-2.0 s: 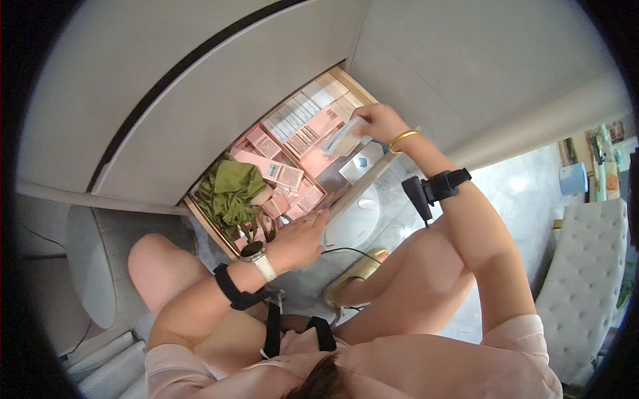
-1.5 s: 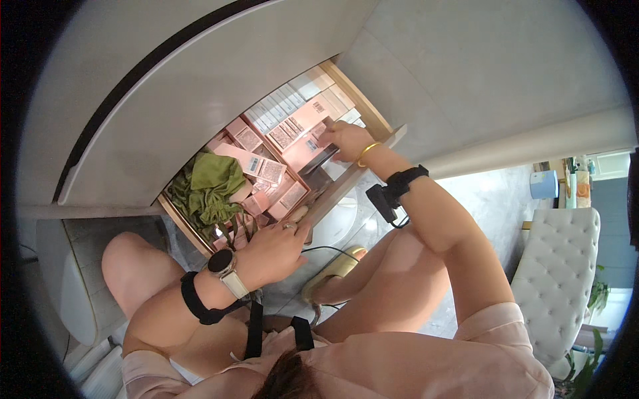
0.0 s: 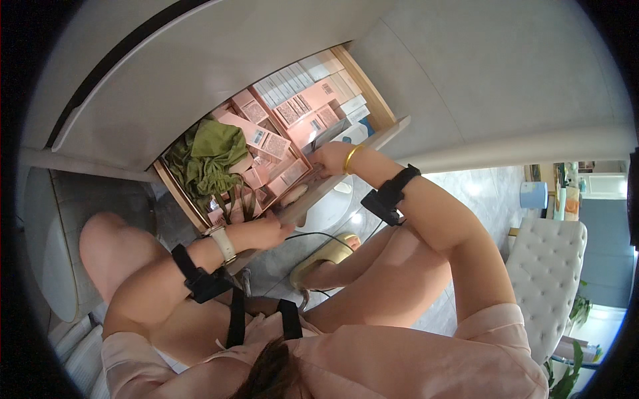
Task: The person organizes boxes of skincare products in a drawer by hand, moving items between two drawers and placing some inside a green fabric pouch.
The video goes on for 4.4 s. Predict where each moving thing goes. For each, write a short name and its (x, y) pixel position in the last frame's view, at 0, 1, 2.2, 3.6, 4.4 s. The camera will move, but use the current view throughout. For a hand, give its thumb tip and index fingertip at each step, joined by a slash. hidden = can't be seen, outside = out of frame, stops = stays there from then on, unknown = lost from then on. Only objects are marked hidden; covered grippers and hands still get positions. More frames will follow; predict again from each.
flat white skincare packet: (329, 134) (331, 138) (321, 145) (331, 137) (331, 137)
left hand: (290, 236)/(276, 228) (327, 174)/(330, 178) (263, 64)/(285, 63) (243, 54)/(267, 51) (285, 248)/(277, 229)
right hand: (320, 174)/(317, 168) (339, 166)/(335, 151) (333, 139)/(328, 124) (317, 161)/(315, 140) (347, 148)/(346, 132)

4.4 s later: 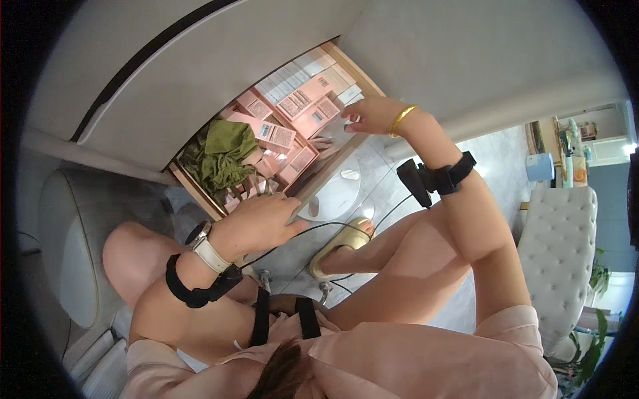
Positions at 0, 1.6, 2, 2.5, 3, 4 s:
green fabric drawstring pouch: (228, 145) (328, 73) (339, 74) (288, 132) hidden (338, 222)
green fabric drawstring pouch: (210, 170) (217, 155) (243, 147) (248, 165) hidden hidden
left hand: (301, 226)/(292, 211) (233, 161)/(217, 147) (199, 117)/(210, 118) (232, 73)/(268, 79) unknown
right hand: (349, 130)/(346, 117) (346, 40)/(342, 28) (363, 47)/(350, 36) (300, 144)/(292, 66) unknown

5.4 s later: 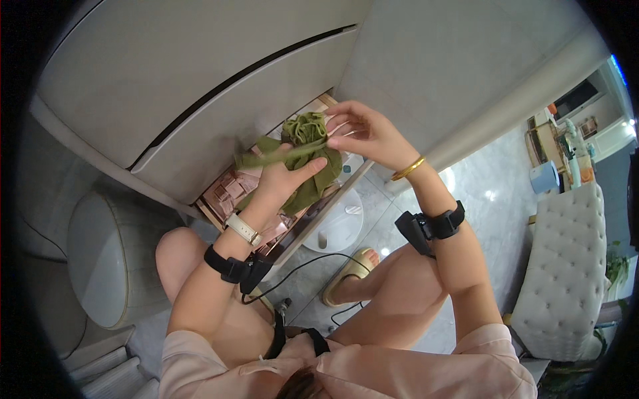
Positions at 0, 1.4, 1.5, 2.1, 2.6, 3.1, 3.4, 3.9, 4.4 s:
wooden drawer with gray front and assorted items: (240, 120) (240, 120) (240, 120) (245, 124) (275, 162) (257, 169) (257, 169) (285, 163) (264, 149)
green fabric drawstring pouch: (308, 155) (301, 152) (292, 158) (328, 207) (379, 208) (387, 194) (366, 186) (366, 195) (310, 144)
green fabric drawstring pouch: (300, 195) (269, 222) (262, 239) (268, 309) (284, 294) (286, 279) (273, 278) (278, 265) (282, 210)
green fabric drawstring pouch: hidden hidden hidden hidden (298, 93) (315, 95) (287, 61) (345, 2) (425, 15)
left hand: (325, 161)/(317, 149) (212, 149)/(229, 143) (207, 160)/(225, 157) (284, 231)/(300, 236) (369, 235)/(359, 241) (361, 210)/(354, 215) (340, 188)/(333, 193) (346, 181)/(337, 187) (273, 127)/(267, 123)
right hand: (334, 142)/(331, 123) (389, 136)/(383, 123) (388, 136)/(376, 124) (287, 83)/(271, 65) (340, 116)/(336, 109) (325, 100)/(317, 94) (319, 44)/(309, 34) outside outside

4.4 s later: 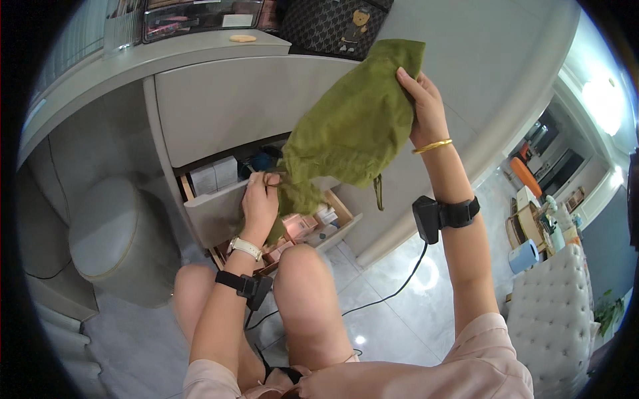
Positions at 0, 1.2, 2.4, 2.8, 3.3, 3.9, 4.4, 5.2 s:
wooden drawer with gray front and assorted items: (265, 195) (262, 180) stops
green fabric drawstring pouch: (295, 195) (278, 333) (278, 333) (278, 333) (292, 350) (291, 324) (294, 324) (294, 332)
green fabric drawstring pouch: (268, 227) (254, 344) stops
green fabric drawstring pouch: (354, 120) (264, 252) (264, 269) (273, 270) (300, 278) (293, 321) (297, 320) (299, 327)
left hand: (274, 178)/(271, 176) (250, 279)/(260, 268) (220, 283)/(224, 258) (226, 284)/(232, 270) (179, 205)/(210, 194) (263, 279)/(259, 265) (271, 291)/(262, 277) (256, 310)/(271, 292)
right hand: (403, 68)/(394, 67) (304, 222)/(309, 205) (309, 272)/(300, 258) (325, 276)/(315, 255) (392, 242)/(361, 231) (321, 287)/(320, 270) (323, 297)/(324, 267) (338, 305)/(337, 288)

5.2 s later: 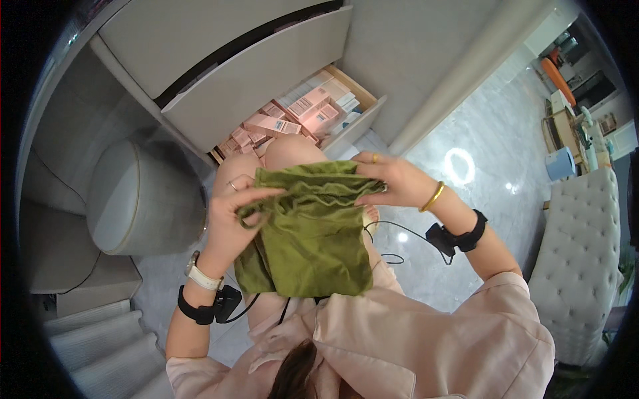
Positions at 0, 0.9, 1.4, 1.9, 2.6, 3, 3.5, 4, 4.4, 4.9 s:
green fabric drawstring pouch: (318, 239) (341, 144) (364, 116) (338, 84) (343, 129) (316, 119) (317, 134) (320, 146) (320, 144) (312, 80)
green fabric drawstring pouch: (252, 267) (252, 267) (270, 248) (127, 109) (340, 79) (318, 94) (322, 126) (322, 139) (319, 138) (289, 75)
green fabric drawstring pouch: (318, 234) (342, 139) (364, 113) (339, 81) (343, 129) (314, 120) (317, 133) (321, 145) (320, 143) (314, 81)
left hand: (266, 221)/(279, 195) (268, 200)/(274, 191) (244, 214)/(233, 208) (88, 65)/(106, 49) (279, 30)/(290, 32) (251, 52)/(264, 53) (264, 104)/(267, 112) (285, 108)/(288, 115) (269, 93)/(277, 95) (290, 78)/(275, 68)
right hand: (364, 200)/(360, 178) (369, 66)/(364, 56) (357, 77)/(366, 63) (341, 28)/(352, 24) (355, 108)/(357, 100) (358, 105)/(332, 102) (358, 106)/(359, 108) (351, 133)/(366, 132) (346, 132)/(364, 122) (334, 64)/(319, 41)

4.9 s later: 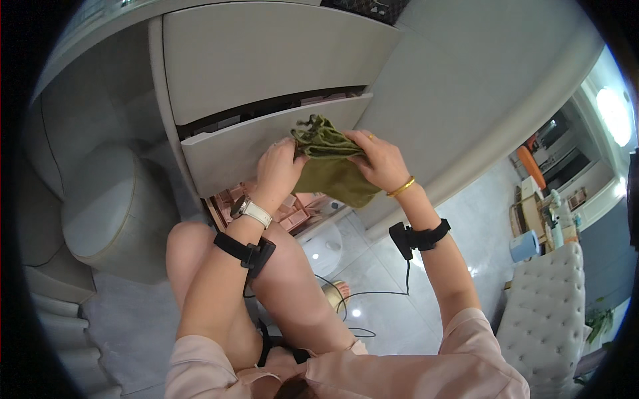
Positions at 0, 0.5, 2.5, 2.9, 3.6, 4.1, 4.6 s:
wooden drawer with gray front and assorted items: (265, 138) (265, 138) (265, 138) (265, 138) (265, 138) (265, 138) (285, 144)
green fabric drawstring pouch: (332, 168) (331, 188) (330, 196) (342, 170) (338, 174) (332, 158) (375, 142)
green fabric drawstring pouch: (332, 168) (329, 189) (331, 196) (343, 171) (337, 173) (331, 157) (374, 141)
green fabric drawstring pouch: (332, 168) (331, 188) (330, 196) (342, 170) (338, 174) (332, 158) (375, 142)
left hand: (309, 158)/(297, 143) (334, 169)/(310, 132) (312, 184)/(311, 154) (313, 147)/(311, 144) (306, 157)/(292, 144) (311, 132)/(314, 132) (265, 153)/(263, 142)
right hand: (354, 158)/(349, 135) (356, 167)/(340, 144) (362, 194)/(363, 164) (380, 137)/(379, 134) (360, 161)/(375, 145) (326, 159)/(342, 126) (384, 141)/(385, 121)

